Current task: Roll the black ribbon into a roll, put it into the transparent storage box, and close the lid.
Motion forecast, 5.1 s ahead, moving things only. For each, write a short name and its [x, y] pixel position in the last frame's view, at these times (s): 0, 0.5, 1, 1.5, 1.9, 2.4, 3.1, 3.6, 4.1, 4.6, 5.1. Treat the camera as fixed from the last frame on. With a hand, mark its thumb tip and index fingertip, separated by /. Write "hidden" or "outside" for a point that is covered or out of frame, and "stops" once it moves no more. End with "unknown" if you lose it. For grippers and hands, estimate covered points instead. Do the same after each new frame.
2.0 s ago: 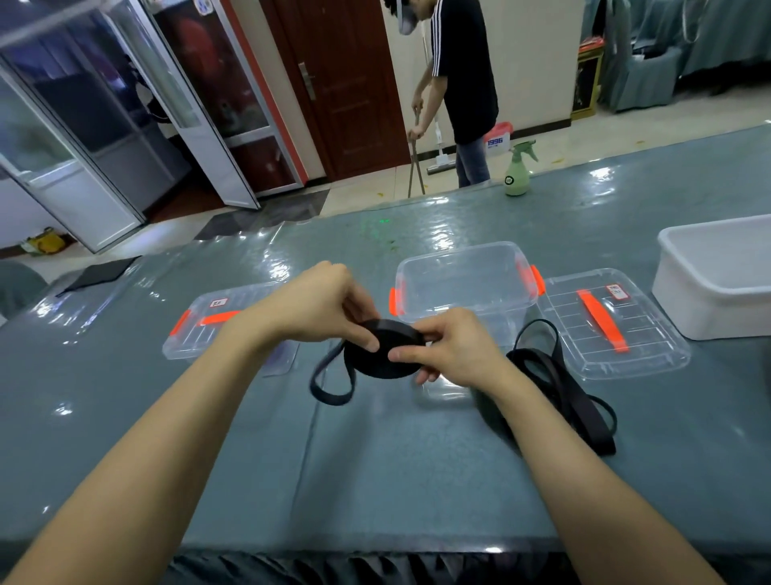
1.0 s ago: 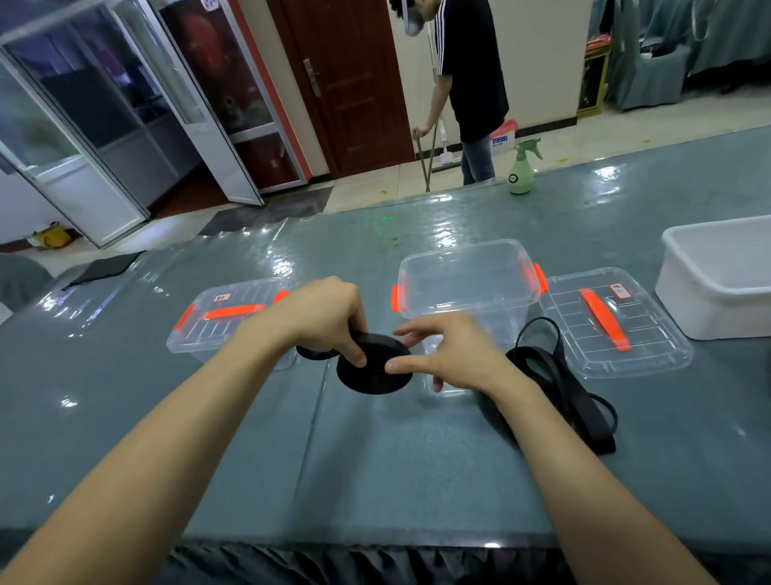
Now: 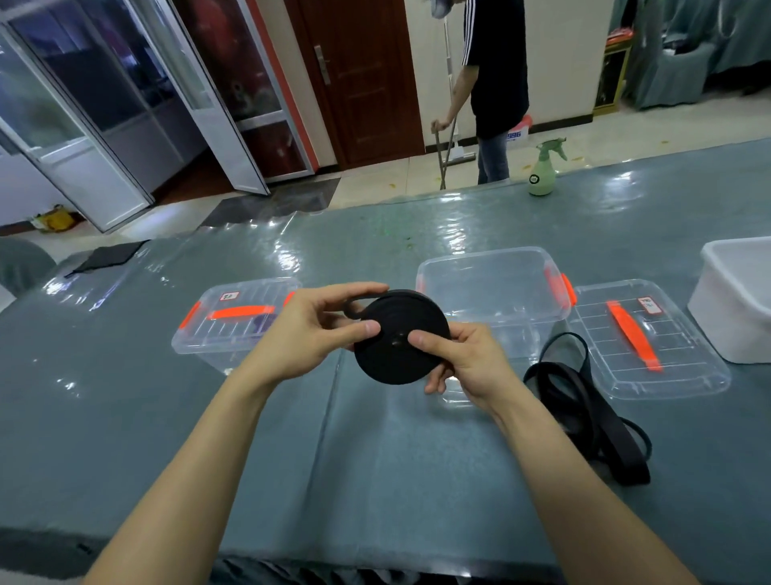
black ribbon: [400, 338] [366, 339] [420, 315] [457, 290] [474, 285] [484, 324] [480, 329] [490, 327] stops
black ribbon: [587, 413] [587, 413] [587, 413] [587, 413] [587, 413] [587, 413] [587, 413] [587, 413] [587, 413] [543, 414] [426, 353]
left hand: [375, 328]/[384, 289] [351, 324]/[361, 293] [408, 301]/[418, 273] [438, 259]/[434, 256] [458, 281]/[454, 264] [476, 328]/[470, 313] [469, 330]/[469, 321] [478, 317]/[461, 321] [483, 327]/[482, 321] [457, 419]/[460, 396] [415, 378]/[407, 380]
right hand: [408, 337]/[408, 345] [388, 305]/[382, 319] [399, 349]/[439, 275] [448, 315]/[477, 257] [468, 302]/[489, 261] [481, 340]/[508, 309] [483, 342]/[501, 320] [544, 294]/[539, 289] [557, 415]/[643, 395] [558, 446]/[579, 428] [433, 320]/[450, 342]

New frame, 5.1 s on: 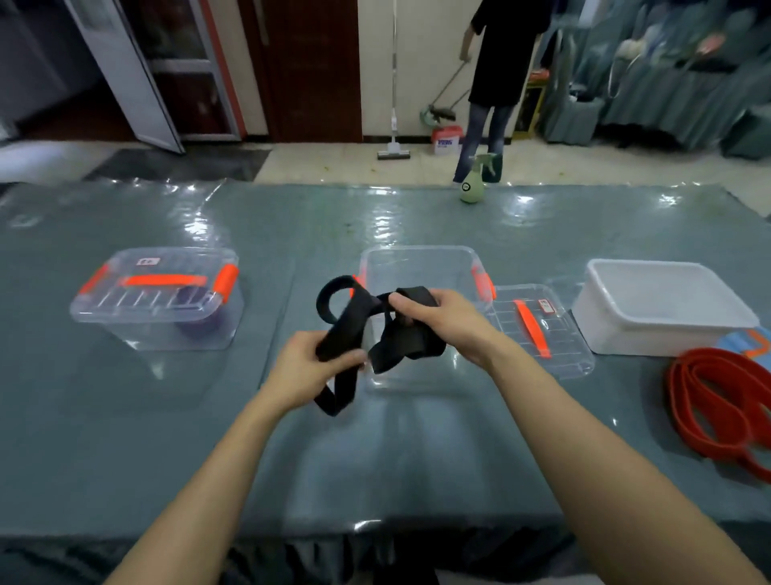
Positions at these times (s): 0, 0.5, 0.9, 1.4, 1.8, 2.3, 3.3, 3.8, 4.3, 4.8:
black ribbon: [376, 332] [376, 361] [365, 324] [324, 302] [359, 383] [335, 342] [279, 361] [289, 405] [290, 385] [263, 396]
left hand: [364, 354]/[356, 356] [338, 369]/[319, 318] [367, 279]/[365, 262] [316, 259]/[312, 258] [304, 267]/[294, 243] [317, 122]/[350, 138] [361, 213]/[376, 196] [344, 341]/[354, 306] [341, 317]/[342, 293] [320, 332]/[326, 314]
right hand: [388, 301]/[400, 322] [404, 323]/[402, 289] [396, 245]/[413, 231] [382, 202]/[400, 206] [354, 177]/[360, 170] [381, 37]/[379, 42] [391, 194]/[379, 191] [373, 310]/[368, 314] [363, 294]/[350, 301] [347, 314]/[351, 310]

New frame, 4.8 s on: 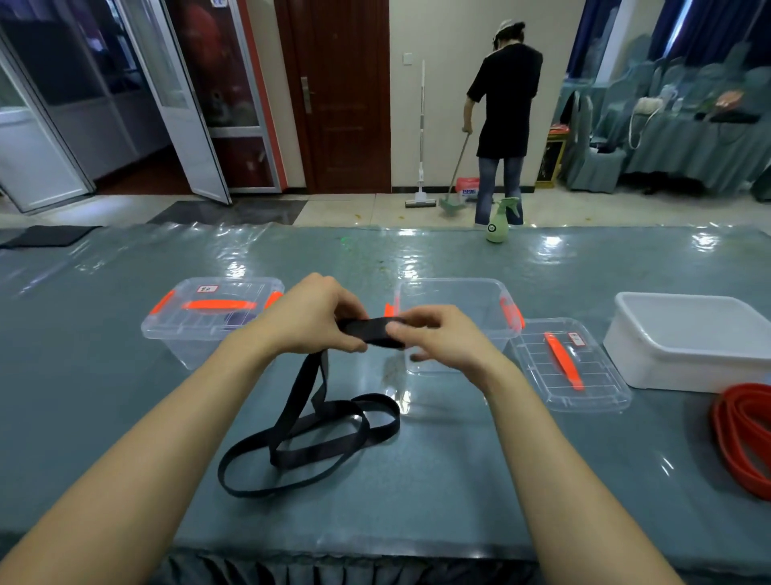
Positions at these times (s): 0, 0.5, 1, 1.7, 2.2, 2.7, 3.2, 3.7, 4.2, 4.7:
black ribbon: [311, 398] [323, 381] [350, 356] [327, 350] [316, 351] [318, 354] [340, 326] [328, 328] [360, 241] [349, 270]
left hand: [363, 342]/[369, 327] [370, 306]/[376, 293] [378, 286]/[383, 259] [365, 290]/[373, 261] [351, 301]/[358, 280] [357, 301]/[359, 263] [353, 284]/[355, 257] [350, 307]/[353, 292] [364, 233]/[363, 204] [360, 281]/[348, 262]
right hand: [388, 326]/[391, 324] [374, 319]/[379, 296] [384, 276]/[396, 259] [385, 288]/[388, 263] [363, 306]/[367, 287] [365, 309]/[370, 291] [361, 277]/[361, 262] [355, 316]/[361, 294] [368, 232]/[367, 213] [361, 277]/[356, 255]

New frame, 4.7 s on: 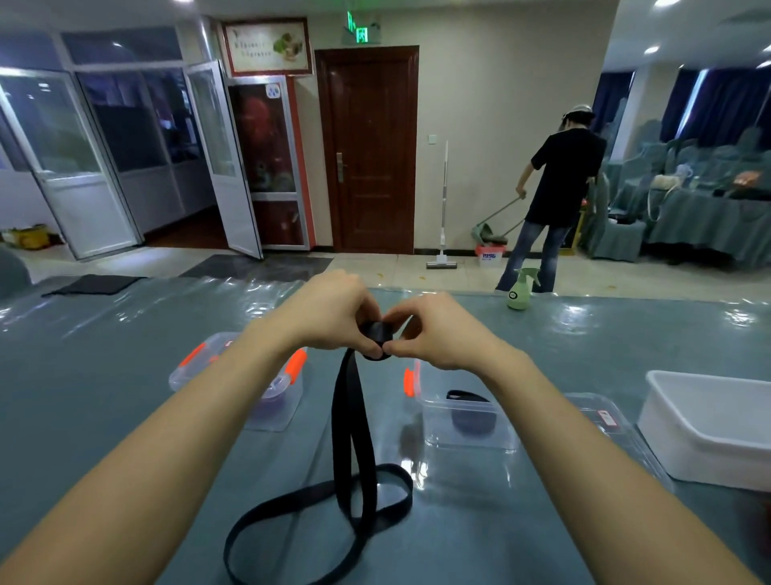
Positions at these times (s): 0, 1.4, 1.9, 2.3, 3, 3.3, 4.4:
black ribbon: [375, 339] [386, 320] [370, 348] [385, 318] [393, 329] [398, 299] [400, 200]
left hand: [384, 351]/[374, 331] [368, 343]/[376, 312] [363, 361]/[369, 338] [374, 332]/[375, 306] [377, 341]/[381, 308] [383, 319]/[381, 297] [379, 204]/[383, 188]
right hand: [386, 347]/[382, 325] [390, 333]/[392, 319] [376, 357]/[379, 335] [400, 322]/[399, 316] [400, 337]/[403, 328] [404, 310]/[398, 305] [408, 199]/[405, 196]

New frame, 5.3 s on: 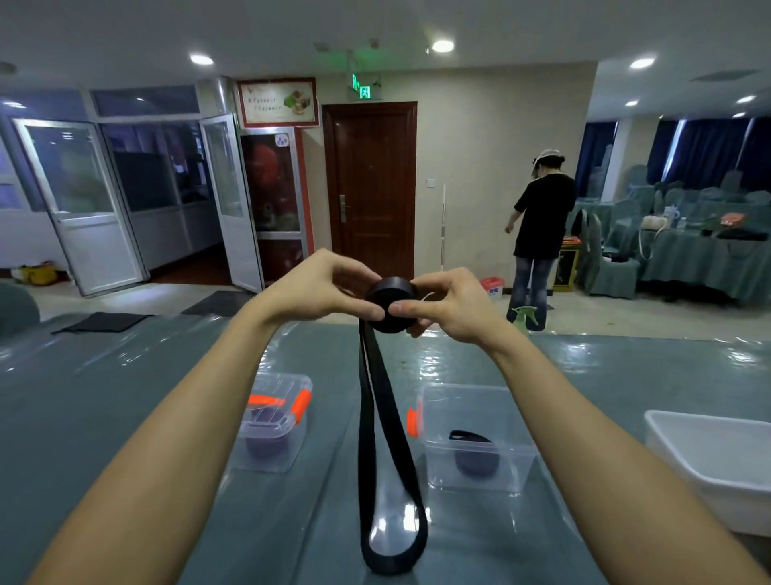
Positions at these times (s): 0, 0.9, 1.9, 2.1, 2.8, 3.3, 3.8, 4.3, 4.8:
black ribbon: [392, 305] [398, 325] [400, 366] [397, 384] [420, 369] [390, 404] [371, 424] [368, 437] [375, 419]
left hand: [380, 314]/[387, 289] [376, 346]/[382, 320] [389, 379]/[392, 360] [390, 394]/[386, 374] [407, 389]/[411, 363] [376, 418]/[379, 394] [361, 431]/[354, 417] [360, 440]/[358, 423] [368, 434]/[370, 408]
right hand: [393, 308]/[397, 296] [398, 335]/[399, 320] [407, 373]/[409, 352] [400, 393]/[406, 380] [420, 378]/[420, 363] [388, 407]/[391, 396] [383, 445]/[370, 390] [371, 471]/[381, 405] [377, 433]/[378, 416]

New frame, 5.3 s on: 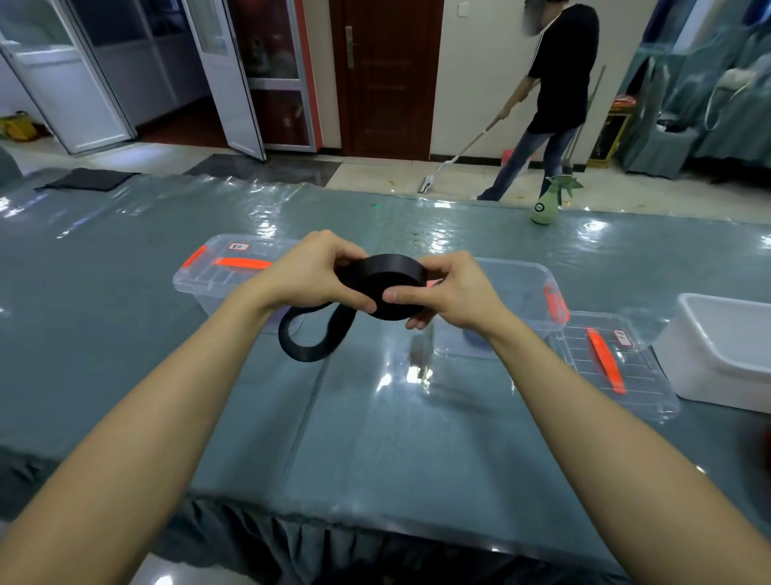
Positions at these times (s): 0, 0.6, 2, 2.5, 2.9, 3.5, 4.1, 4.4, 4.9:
black ribbon: [389, 287] [401, 329] [355, 335] [367, 328] [380, 294] [377, 304] [416, 325] [429, 325] [488, 288]
left hand: [373, 310]/[374, 286] [340, 361]/[337, 339] [346, 347]/[347, 325] [345, 341]/[354, 310] [363, 311]/[363, 287] [369, 288]/[352, 267] [403, 316]/[408, 290] [419, 312]/[426, 289] [468, 253]/[474, 250]
right hand: [384, 296]/[391, 280] [414, 346]/[417, 296] [357, 374]/[370, 287] [370, 344]/[374, 324] [379, 317]/[380, 298] [384, 313]/[387, 296] [431, 312]/[427, 312] [435, 326]/[433, 321] [495, 289]/[490, 293]

